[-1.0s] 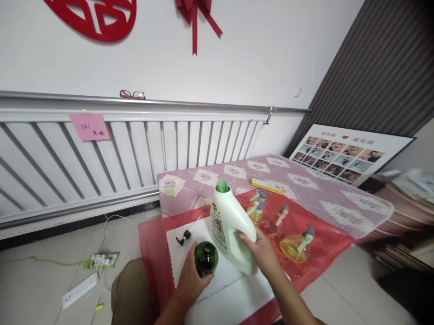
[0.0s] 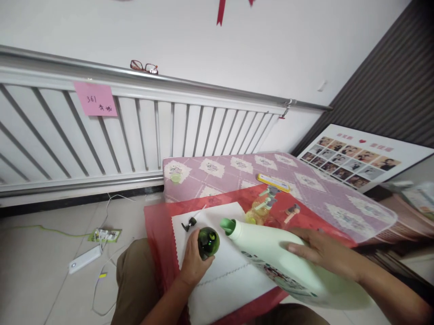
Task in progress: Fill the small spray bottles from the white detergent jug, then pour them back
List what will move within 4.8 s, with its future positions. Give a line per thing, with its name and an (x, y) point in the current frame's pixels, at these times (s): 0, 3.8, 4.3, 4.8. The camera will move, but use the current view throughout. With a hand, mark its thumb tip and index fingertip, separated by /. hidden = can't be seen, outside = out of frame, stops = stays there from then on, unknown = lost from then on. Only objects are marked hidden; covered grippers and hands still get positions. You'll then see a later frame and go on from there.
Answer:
white detergent jug: (292, 263) (284, 250) stops
right hand: (284, 242)/(282, 247) (263, 236)/(267, 236) stops

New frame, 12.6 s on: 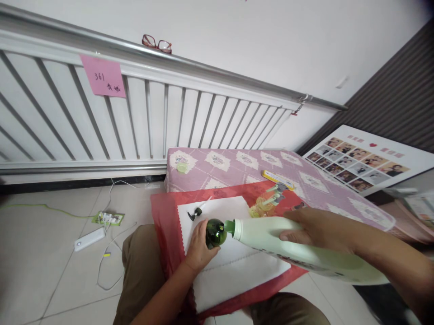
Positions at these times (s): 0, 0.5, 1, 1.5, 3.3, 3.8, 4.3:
white detergent jug: (303, 247) (302, 247) (302, 248) hidden (256, 215) stops
black pump head with tube: (196, 213) (196, 213) (196, 213) (196, 213) (199, 209) (222, 245) (221, 255)
left hand: (215, 246)/(208, 219) (215, 246)/(207, 219) (215, 246)/(207, 219) (215, 246)/(206, 220) (205, 211)/(203, 209) (226, 232)/(224, 230) unknown

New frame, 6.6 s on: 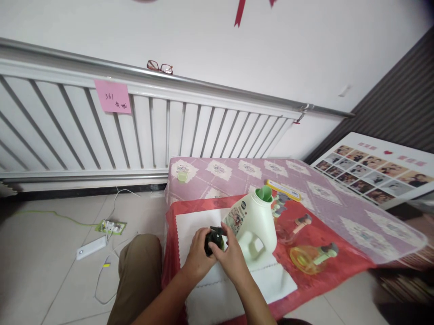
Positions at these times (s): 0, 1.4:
right hand: (213, 241)/(218, 224) (215, 242)/(216, 235)

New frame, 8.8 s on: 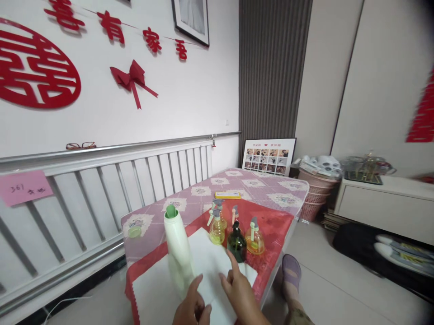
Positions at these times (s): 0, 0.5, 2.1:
white detergent jug: (178, 253) (178, 253) (188, 263)
right hand: (223, 272)/(225, 250) (243, 223)/(254, 199) (234, 234)/(240, 223)

